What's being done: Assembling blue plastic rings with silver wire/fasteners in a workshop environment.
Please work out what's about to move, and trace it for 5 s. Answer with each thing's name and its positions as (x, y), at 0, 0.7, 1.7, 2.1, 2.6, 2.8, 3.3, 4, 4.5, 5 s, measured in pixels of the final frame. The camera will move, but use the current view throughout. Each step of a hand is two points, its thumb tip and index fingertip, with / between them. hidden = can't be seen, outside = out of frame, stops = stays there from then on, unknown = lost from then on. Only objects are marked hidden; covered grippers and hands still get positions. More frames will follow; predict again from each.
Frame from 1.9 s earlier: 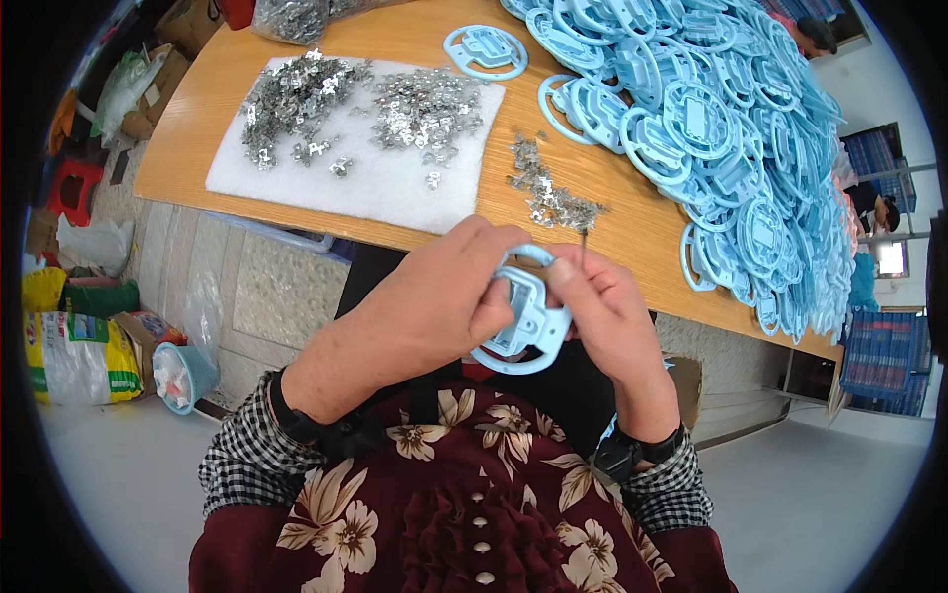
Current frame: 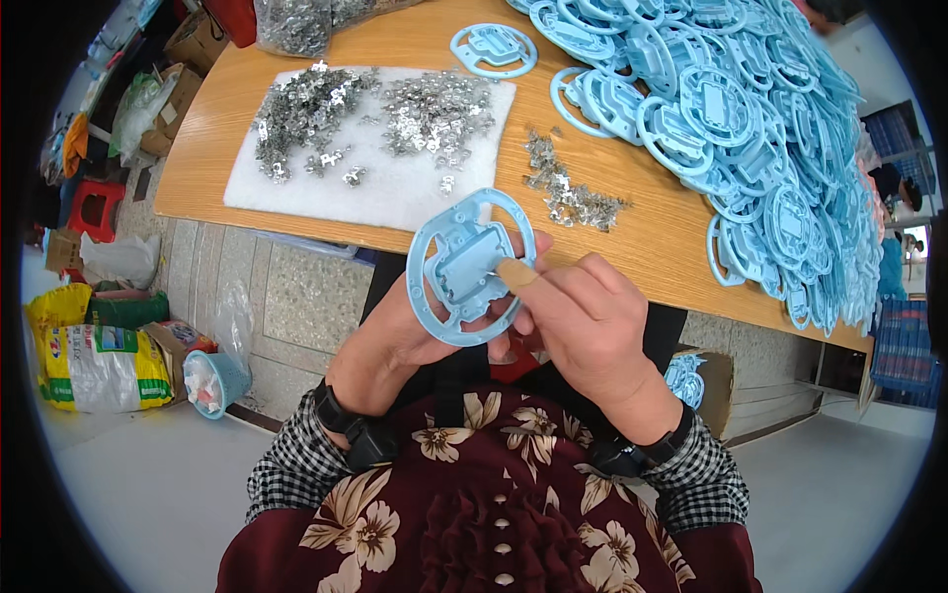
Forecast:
light blue plastic ring: (471, 267) (530, 289) (645, 354) hidden hidden hidden hidden hidden hidden hidden
light blue plastic ring: (493, 49) (493, 49) (493, 49) (493, 49) (493, 49) (483, 41) (437, 31) (665, 240) (635, 325) (579, 273)
thin metal pick tool: (501, 277) (606, 249) (706, 336) (700, 334) (693, 331) (690, 330) (684, 334) (700, 313) (684, 297) (669, 270)
left hand: (474, 247)/(529, 234) (482, 226)/(532, 240) (550, 274)/(563, 269) (574, 290)/(583, 281) (475, 52)/(460, 5) (477, 47)/(472, 14) (436, 12)/(422, 2) (591, 256)/(643, 131) (604, 327)/(610, 237) (539, 222)/(558, 218)
right hand: (527, 303)/(519, 271) (576, 272)/(569, 275) (689, 343)/(673, 346) (752, 400)/(739, 403) (685, 339)/(671, 327) (690, 341)/(676, 335) (683, 349)/(669, 340) (688, 326)/(666, 301) (661, 309)/(630, 296) (620, 276)/(599, 274)

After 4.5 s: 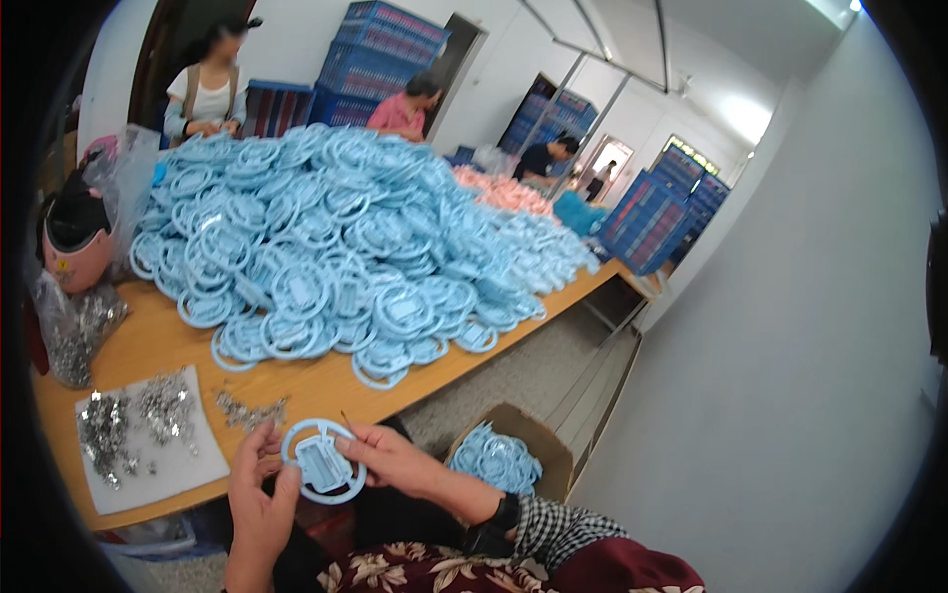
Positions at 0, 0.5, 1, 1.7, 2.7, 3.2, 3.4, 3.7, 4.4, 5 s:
light blue plastic ring: (323, 461) (279, 455) (274, 462) (248, 467) (276, 494) (280, 488) (283, 484) (283, 494) (278, 474) (285, 479)
thin metal pick tool: (348, 423) (326, 417) (304, 410) (276, 420) (297, 380) (284, 383) (277, 401) (298, 427) (303, 422) (292, 444)
small silver metal clip: hidden hidden hidden hidden hidden (274, 416) (267, 435) (280, 449) (300, 455) (288, 453)
left hand: (300, 475)/(269, 429) (243, 446)/(254, 437) (245, 450)/(259, 442) (219, 451)/(234, 443) (257, 466)/(275, 472) (262, 450)/(272, 445) (266, 445)/(275, 444) (276, 453)/(277, 458) (254, 453)/(265, 443) (258, 455)/(269, 449)
right hand: (338, 441)/(322, 448) (302, 443)/(296, 451) (293, 434)/(290, 438) (270, 444)/(271, 449) (297, 386)/(295, 376) (277, 413)/(277, 414) (269, 428)/(267, 430) (283, 443)/(292, 444) (304, 450)/(301, 451) (295, 454)/(292, 442)

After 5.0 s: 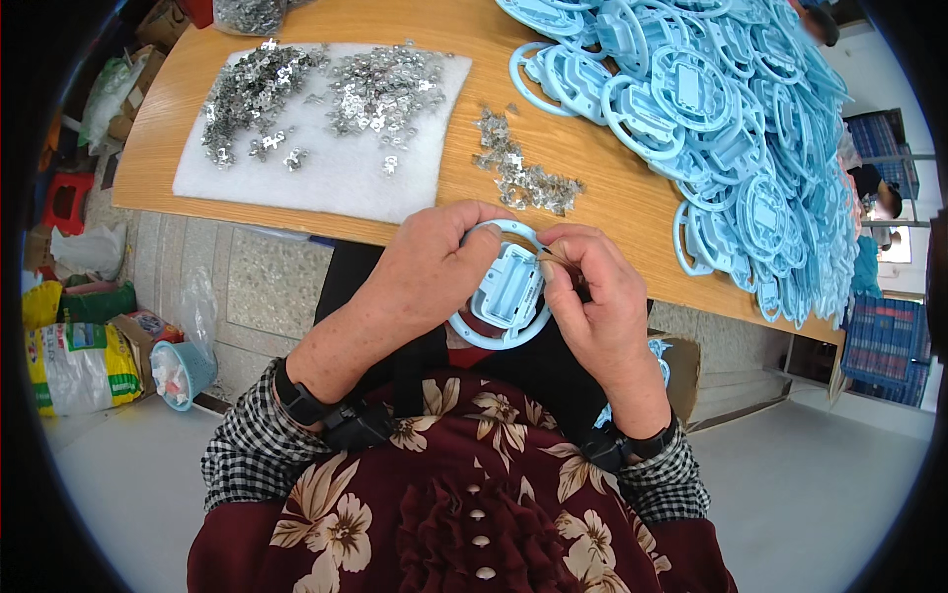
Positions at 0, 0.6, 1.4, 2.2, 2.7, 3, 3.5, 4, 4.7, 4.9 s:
light blue plastic ring: (504, 286) (501, 286) (516, 306) (466, 274) (465, 280) (428, 306) (395, 312) (411, 310) (456, 292) (470, 282)
thin metal pick tool: (555, 256) (531, 284) (593, 265) (558, 234) (581, 221) (541, 194) (421, 154) (455, 222) (542, 236) (558, 240)
small silver metal clip: hidden hidden hidden hidden hidden (388, 166) (397, 169) (419, 221) (500, 293) (511, 278)
left hand: (492, 231)/(509, 229) (491, 231)/(508, 231) (507, 279)/(534, 226) (479, 225)/(526, 243) (457, 232)/(516, 245) (409, 265)/(442, 235) (384, 244)/(415, 234) (410, 218)/(434, 235) (448, 226)/(469, 220) (449, 236)/(473, 218)
right hand: (547, 269)/(559, 256) (553, 283)/(546, 260) (559, 271)/(538, 281) (502, 265)/(504, 228) (539, 246)/(520, 226) (489, 222)/(485, 201) (426, 168)/(430, 154) (448, 225)/(448, 209) (514, 284)/(512, 288) (527, 277)/(521, 280)

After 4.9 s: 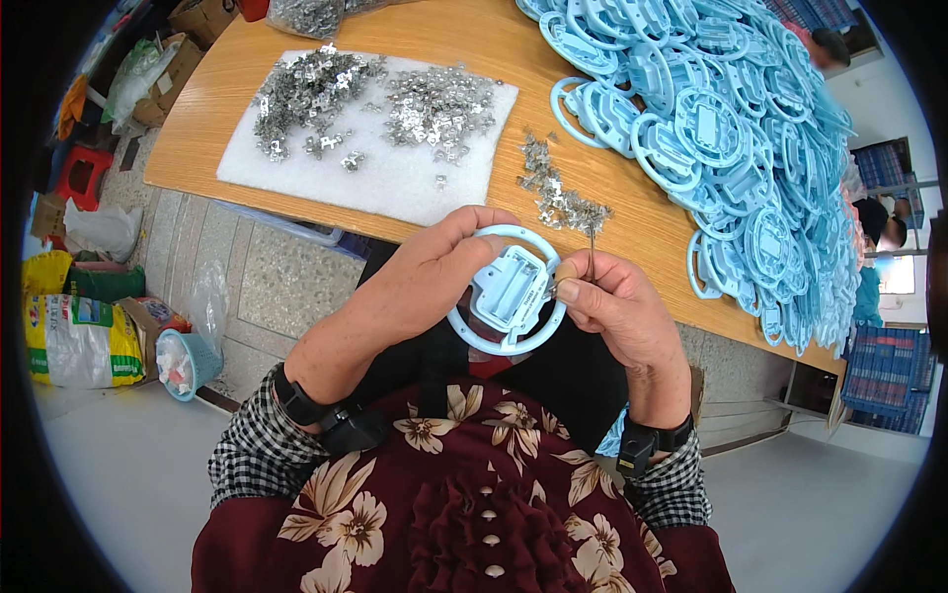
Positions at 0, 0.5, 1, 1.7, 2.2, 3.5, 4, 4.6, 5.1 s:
light blue plastic ring: (508, 291) (503, 288) (499, 289) (504, 288) (502, 287) (513, 298) (538, 318) (512, 296) (488, 279)
thin metal pick tool: (591, 256) (567, 245) (525, 268) (538, 296) hidden (577, 255) (588, 262) (575, 255) (608, 244)
small silver metal clip: (551, 286) (524, 262) hidden hidden hidden hidden hidden hidden hidden
left hand: (493, 246)/(514, 232) (479, 238)/(492, 229) (481, 239)/(497, 233) (483, 238)/(500, 234) (486, 234)/(502, 233) (496, 248)/(524, 240) (515, 284)/(538, 255) (527, 259)/(552, 285) (502, 257)/(549, 256)
right hand: (562, 288)/(555, 291) (532, 269)/(541, 257) (518, 272)/(531, 259) (537, 296)/(532, 263) (560, 297)/(542, 269) (563, 272)/(559, 260) (583, 281)/(559, 286) (545, 292)/(547, 291) (590, 266)/(575, 273)

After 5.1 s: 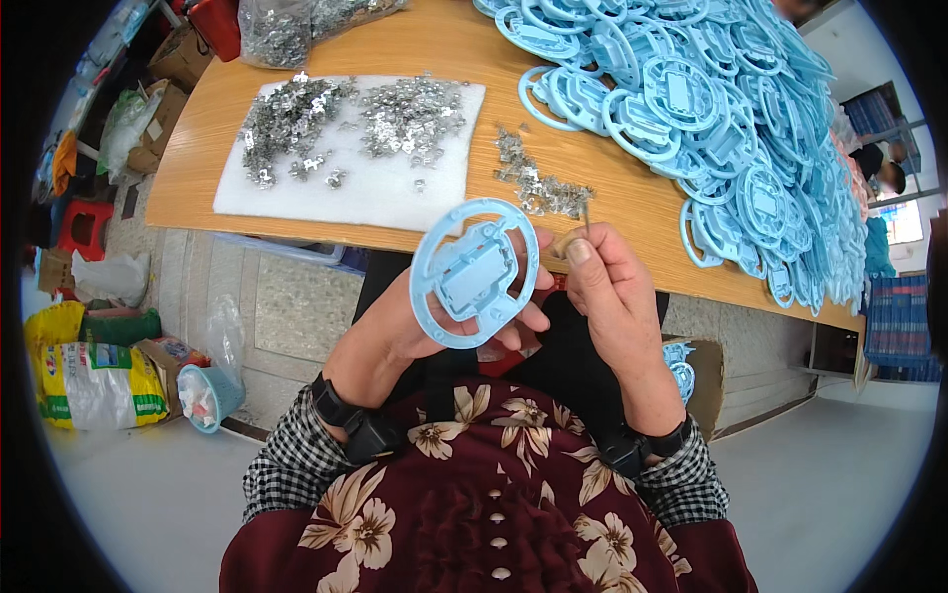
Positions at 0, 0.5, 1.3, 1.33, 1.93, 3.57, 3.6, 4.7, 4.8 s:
light blue plastic ring: (474, 273) (490, 260) (479, 279) (478, 279) (404, 300) (400, 300) (394, 296) (359, 256) (356, 256)
thin metal pick tool: (587, 222) (575, 218) (556, 211) (553, 209) (368, 165) (338, 183) (333, 180) (400, 123) (398, 125)
left hand: (481, 248)/(534, 243) (501, 246)/(536, 220) (470, 228)/(494, 220) (466, 229)/(490, 220) (386, 254)/(414, 244) (386, 246)/(411, 234) (379, 240)/(403, 225) (357, 174)/(357, 182) (354, 172)/(355, 184)
right hand: (571, 246)/(559, 256) (482, 356)/(512, 306) (524, 243)/(513, 249) (520, 241)/(510, 248) (391, 169)/(394, 153) (358, 184)/(352, 165) (352, 183)/(349, 165) (386, 152)/(403, 159) (381, 153)/(398, 164)

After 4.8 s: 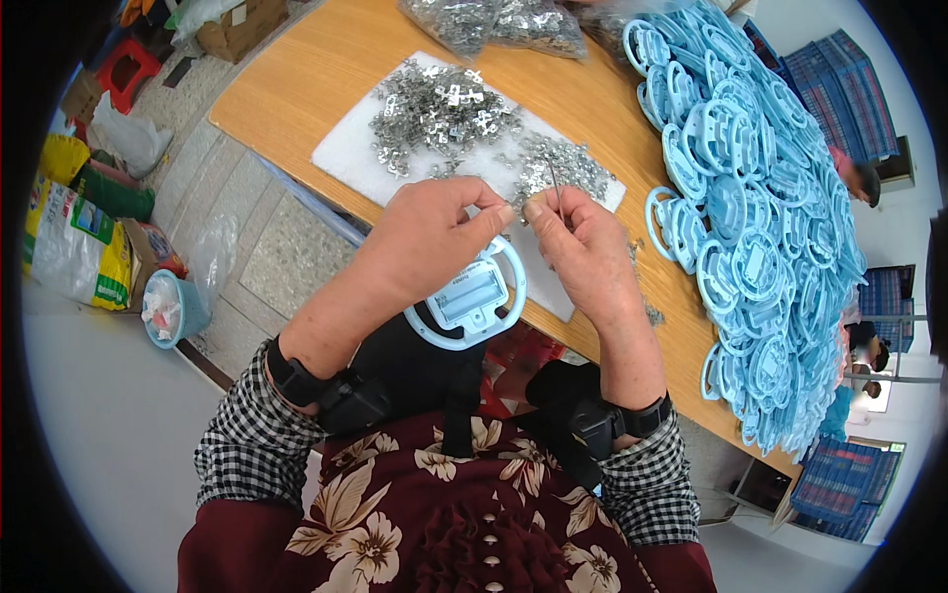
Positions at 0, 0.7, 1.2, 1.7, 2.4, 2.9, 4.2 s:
light blue plastic ring: (465, 294) (472, 304) (511, 373) (534, 381) (555, 369) (563, 363) (560, 372)
thin metal pick tool: (557, 190) (570, 231) (608, 251) (633, 279) (653, 312) (620, 348) (592, 340)
small silver metal clip: (520, 212) (531, 233) (573, 307) (592, 324) (612, 323) (601, 355) hidden
left hand: (505, 216)/(489, 220) (516, 229)/(506, 230) (559, 313)/(557, 321) (581, 323)/(574, 331) (589, 320)/(584, 321) (588, 312)/(578, 306) (583, 349)/(586, 319)
right hand: (531, 208)/(536, 223) (544, 232)/(550, 244) (576, 270)/(569, 273) (597, 294)/(593, 286) (616, 341)/(619, 337) (606, 366)/(615, 363) (602, 363)/(613, 363)

